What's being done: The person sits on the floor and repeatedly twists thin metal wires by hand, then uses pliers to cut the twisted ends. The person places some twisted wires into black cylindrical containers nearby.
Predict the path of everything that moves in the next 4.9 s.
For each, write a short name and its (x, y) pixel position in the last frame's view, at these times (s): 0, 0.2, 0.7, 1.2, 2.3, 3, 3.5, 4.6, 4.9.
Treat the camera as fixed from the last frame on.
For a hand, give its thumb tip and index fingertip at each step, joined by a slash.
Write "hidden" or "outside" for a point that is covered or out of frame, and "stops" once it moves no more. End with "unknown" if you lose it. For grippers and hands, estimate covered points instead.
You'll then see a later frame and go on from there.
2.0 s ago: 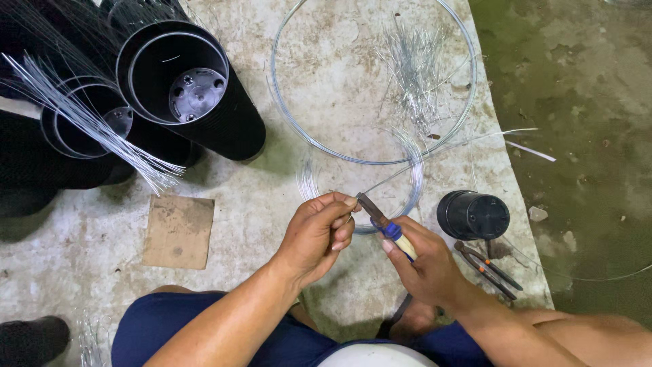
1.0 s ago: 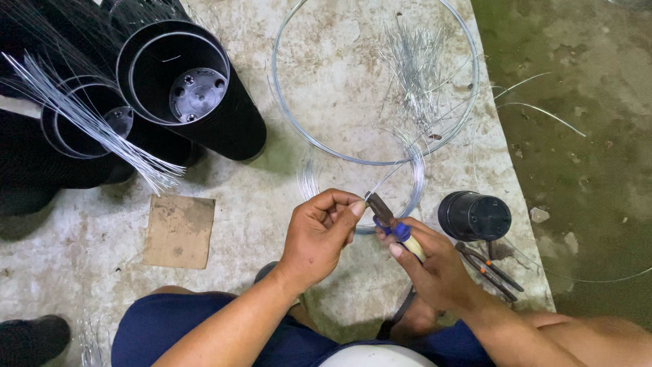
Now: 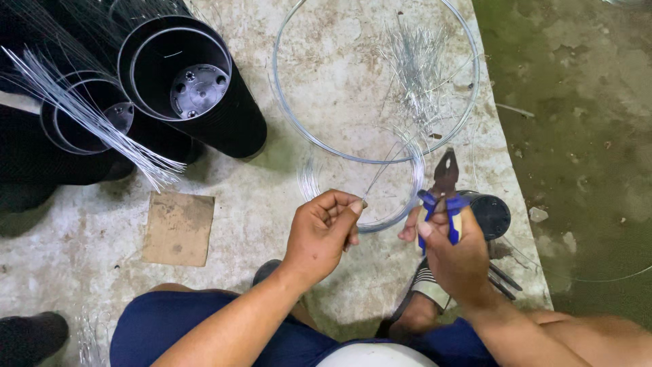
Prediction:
blue and cream handled pliers: (443, 198) (432, 199) (420, 205) (433, 206) (402, 242) (409, 246) (402, 236) (400, 235) (404, 240)
few long thin wire strands: (405, 138) (380, 139) (415, 148) (420, 142) (443, 141) (460, 158) (451, 149) (451, 135) (457, 147)
left hand: (359, 207)/(363, 212) (359, 210)/(367, 210) (380, 229)/(387, 229) (387, 236)/(392, 242) (373, 243)/(377, 249) (373, 243)/(373, 252) (369, 232)/(370, 232) (366, 226)/(371, 231) (366, 229)/(372, 238)
right hand: (425, 227)/(427, 206) (415, 228)/(417, 206) (395, 237)/(396, 219) (414, 246)/(411, 232) (389, 253)/(386, 236) (392, 252)/(403, 249) (392, 244)/(399, 241) (391, 251)/(392, 236) (395, 252)/(398, 242)

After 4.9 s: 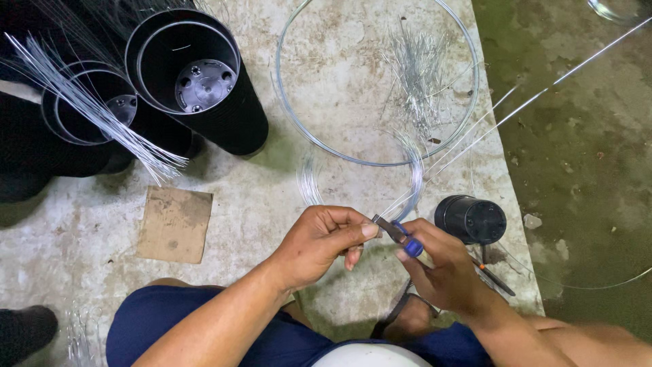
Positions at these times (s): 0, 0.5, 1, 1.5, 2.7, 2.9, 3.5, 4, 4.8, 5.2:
few long thin wire strands: (464, 151) (457, 144) (442, 135) (432, 135) (456, 132) (461, 135) (444, 130) (462, 133) (441, 127) (449, 138)
left hand: (371, 229)/(376, 239) (366, 222)/(365, 222) (361, 215)/(361, 207) (363, 218)/(360, 210) (368, 219)/(371, 227) (369, 222)/(372, 228) (367, 217)/(373, 226) (373, 221)/(374, 225) (367, 214)/(371, 218) (366, 218)/(370, 223)
right hand: (397, 254)/(401, 244) (402, 247)/(405, 235) (396, 254)/(395, 234) (394, 251)/(397, 229) (393, 252)/(398, 239) (397, 253)/(399, 239) (398, 254)/(400, 246) (405, 251)/(405, 238) (401, 243)/(401, 228) (394, 246)/(398, 229)

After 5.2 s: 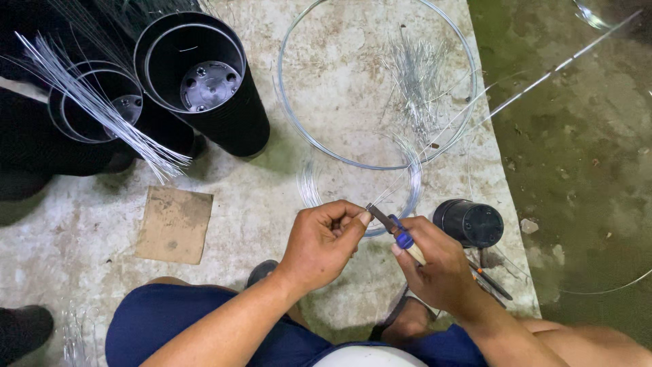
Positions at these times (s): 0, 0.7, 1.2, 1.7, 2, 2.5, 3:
blue and cream handled pliers: (399, 234) (399, 235) (399, 238) (397, 239) (406, 222) (485, 209) (489, 225)
few long thin wire strands: (448, 143) (449, 160) (438, 156) (437, 159) (423, 148) (422, 147) (435, 175)
left hand: (367, 220)/(371, 225) (362, 218)/(361, 214) (363, 224)/(360, 202) (361, 222)/(362, 206) (360, 209)/(359, 203) (362, 215)/(363, 226) (367, 219)/(364, 231)
right hand: (394, 249)/(399, 231) (396, 255)/(391, 236) (395, 257)/(393, 245) (393, 258)/(394, 249) (401, 237)/(403, 224) (473, 213)/(490, 215) (416, 204)/(411, 193)

